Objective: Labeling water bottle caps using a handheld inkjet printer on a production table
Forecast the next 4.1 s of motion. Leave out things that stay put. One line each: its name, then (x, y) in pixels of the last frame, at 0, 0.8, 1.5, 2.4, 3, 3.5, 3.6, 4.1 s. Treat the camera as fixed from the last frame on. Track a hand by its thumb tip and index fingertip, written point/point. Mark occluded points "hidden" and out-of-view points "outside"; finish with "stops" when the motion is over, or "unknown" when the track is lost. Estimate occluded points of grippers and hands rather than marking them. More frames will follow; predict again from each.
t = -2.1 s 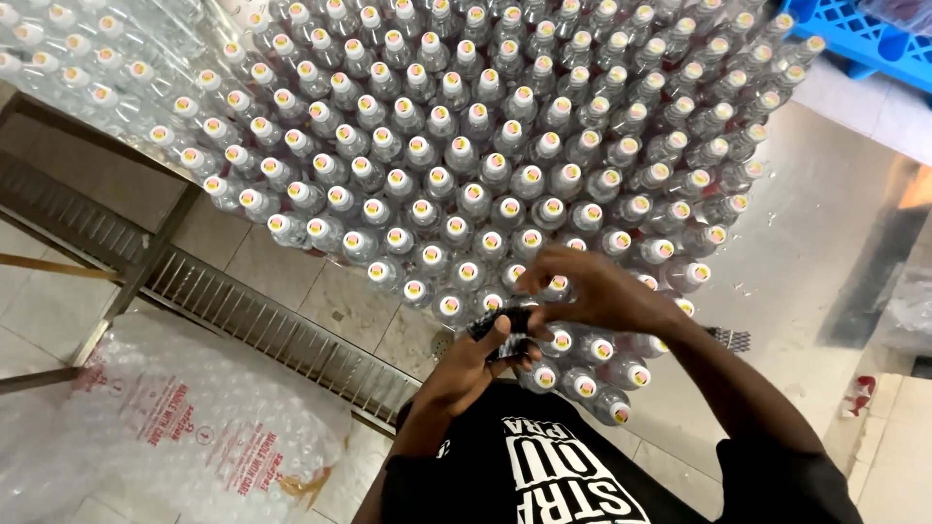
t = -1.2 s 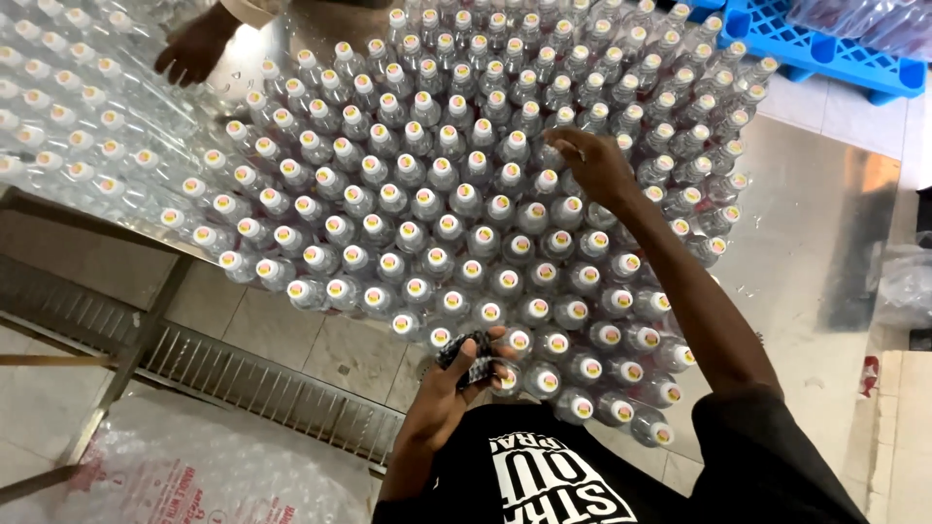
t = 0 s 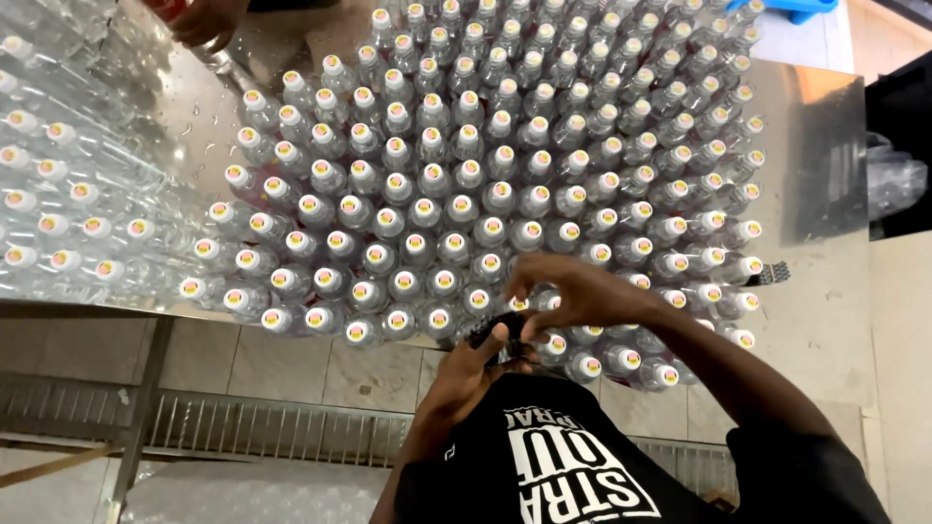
bunch of black patterned cap seals: (498, 336) (440, 351) (440, 352) (523, 347) (471, 325) (369, 305) (359, 304) (341, 293)
left hand: (502, 327)/(526, 320) (442, 340)/(471, 323) (439, 340)/(467, 322) (529, 343)/(548, 325) (475, 311)/(505, 299) (368, 293)/(413, 287) (358, 290)/(403, 286) (340, 283)/(389, 282)
right hand: (519, 331)/(523, 293) (533, 107)/(525, 90) (548, 131)/(542, 127) (537, 348)/(534, 323) (502, 265)/(493, 257) (491, 96)/(491, 80) (494, 97)/(492, 84) (508, 131)/(505, 125)

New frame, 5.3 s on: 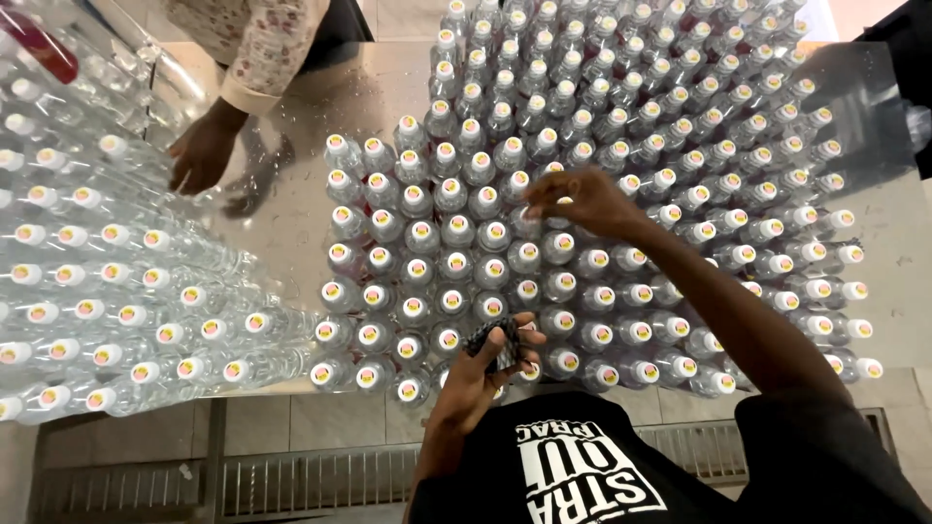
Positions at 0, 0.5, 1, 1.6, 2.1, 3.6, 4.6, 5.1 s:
bunch of black patterned cap seals: (497, 344) (467, 358) (472, 350) (514, 339) (513, 341) (446, 343) (499, 334) (472, 351)
left hand: (498, 331)/(528, 320) (466, 344)/(496, 329) (474, 339)/(502, 325) (527, 331)/(553, 323) (518, 321)/(541, 319) (444, 329)/(474, 314) (502, 322)/(527, 315) (472, 339)/(499, 322)
right hand: (532, 213)/(524, 198) (549, 136)/(544, 131) (550, 144)/(548, 140) (534, 326)/(520, 312) (528, 291)/(502, 272) (481, 141)/(482, 132) (517, 286)/(498, 269) (505, 142)/(496, 128)

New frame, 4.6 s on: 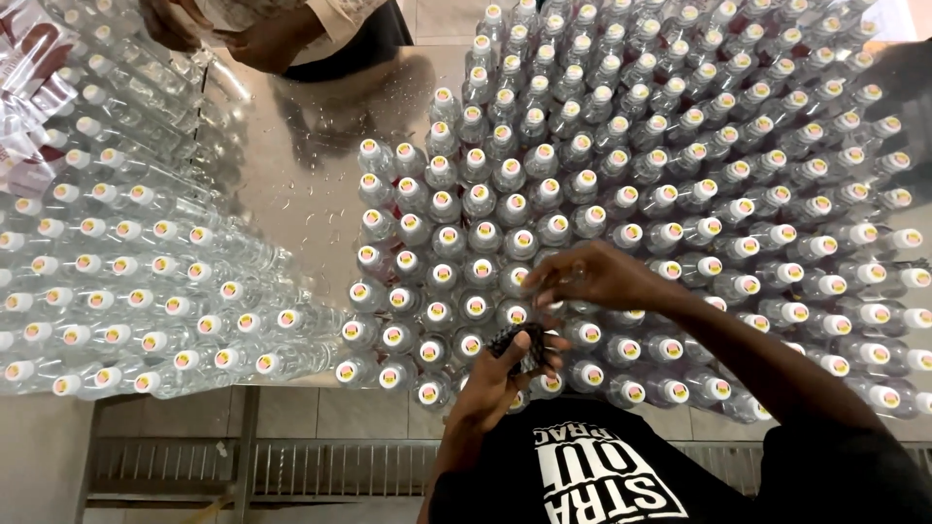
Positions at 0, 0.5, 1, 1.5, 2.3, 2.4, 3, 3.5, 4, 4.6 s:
bunch of black patterned cap seals: (521, 346) (494, 363) (498, 363) (514, 354) (478, 359) (477, 356) (480, 357) (483, 349) stops
left hand: (524, 336)/(551, 328) (493, 351)/(522, 334) (498, 349)/(525, 334) (519, 343)/(548, 336) (476, 345)/(506, 327) (474, 344)/(505, 326) (479, 345)/(512, 328) (482, 338)/(514, 324) (479, 338)/(511, 323) (486, 333)/(515, 315)
right hand: (541, 300)/(523, 282) (537, 151)/(528, 137) (548, 168)/(546, 149) (530, 341)/(526, 327) (510, 153)/(495, 155) (517, 158)/(502, 160) (500, 181)/(482, 185) (508, 146)/(502, 133) (522, 172)/(519, 167) (522, 187)/(521, 170)

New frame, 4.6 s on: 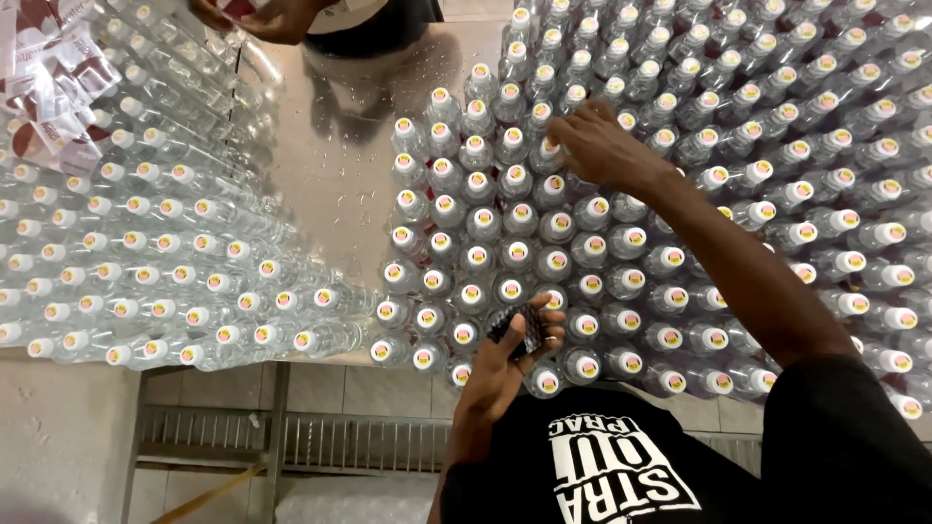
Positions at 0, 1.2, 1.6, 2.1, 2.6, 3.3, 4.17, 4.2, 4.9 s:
bunch of black patterned cap seals: (515, 329) (624, 356) (657, 365) (698, 366) (748, 366) (706, 370) (732, 358) stops
left hand: (518, 315)/(548, 297) (634, 343)/(649, 327) (669, 352)/(679, 336) (713, 357)/(720, 344) (769, 358)/(778, 352) (725, 357)/(728, 339) (756, 349)/(769, 342) (757, 350)/(770, 344) (754, 344)/(755, 333)
right hand: (558, 165)/(557, 147) (717, 167)/(710, 152) (707, 187)/(710, 181) (736, 320)/(729, 286) (778, 333)/(772, 314) (752, 175)/(751, 163) (773, 355)/(776, 331) (778, 353)/(782, 329) (798, 187)/(788, 170)

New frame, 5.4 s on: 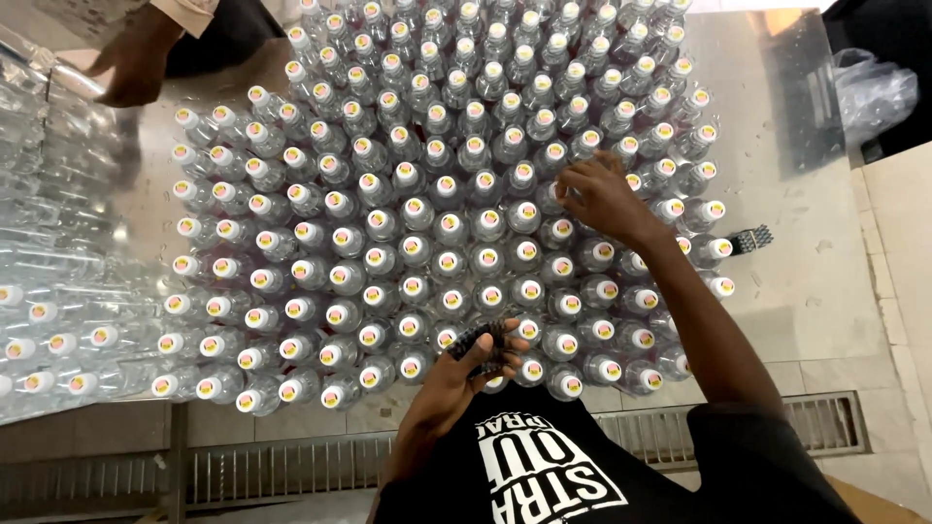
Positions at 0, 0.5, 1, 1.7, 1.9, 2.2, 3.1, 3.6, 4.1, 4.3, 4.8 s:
bunch of black patterned cap seals: (479, 348) (475, 349) (494, 363) (435, 356) (425, 354) (426, 355) (450, 357) (428, 358) (406, 362) (401, 357) (396, 356)
left hand: (486, 338)/(514, 325) (481, 337)/(508, 324) (507, 354)/(533, 352) (437, 346)/(467, 329) (426, 342)/(457, 325) (428, 342)/(459, 326) (461, 350)/(493, 346) (432, 345)/(467, 332) (406, 351)/(442, 337) (402, 349)/(437, 334) (395, 344)/(430, 334)
right hand: (562, 208)/(561, 204) (555, 216)/(556, 196) (515, 353)/(510, 326) (490, 211)/(476, 205) (500, 226)/(489, 213) (505, 229)/(503, 221) (468, 351)/(459, 325) (507, 223)/(497, 207) (458, 221)/(451, 211) (458, 230)/(456, 223) (464, 225)/(449, 206)

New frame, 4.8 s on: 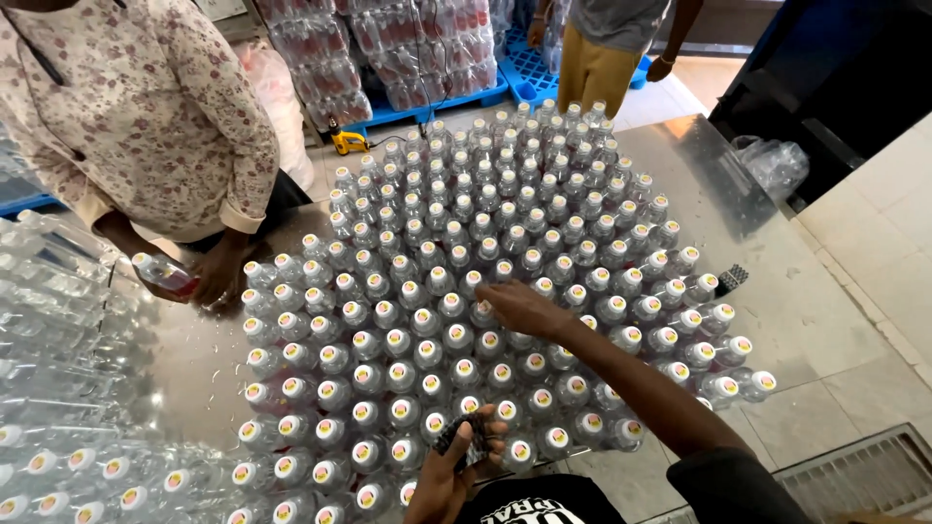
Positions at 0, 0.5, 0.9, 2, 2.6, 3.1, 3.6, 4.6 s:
bunch of black patterned cap seals: (465, 440) (452, 442) (441, 442) (434, 430) (439, 434) (435, 429) (430, 423) (450, 424)
left hand: (464, 425)/(489, 413) (452, 427)/(479, 414) (442, 430)/(469, 419) (434, 413)/(463, 411) (440, 414)/(471, 411) unknown
right hand: (491, 315)/(475, 302) (496, 306)/(469, 306) (483, 310)/(470, 310) (498, 315)/(475, 314) (505, 315)/(478, 313) (504, 316)/(481, 310) (509, 309)/(483, 308) (503, 319)/(478, 306)

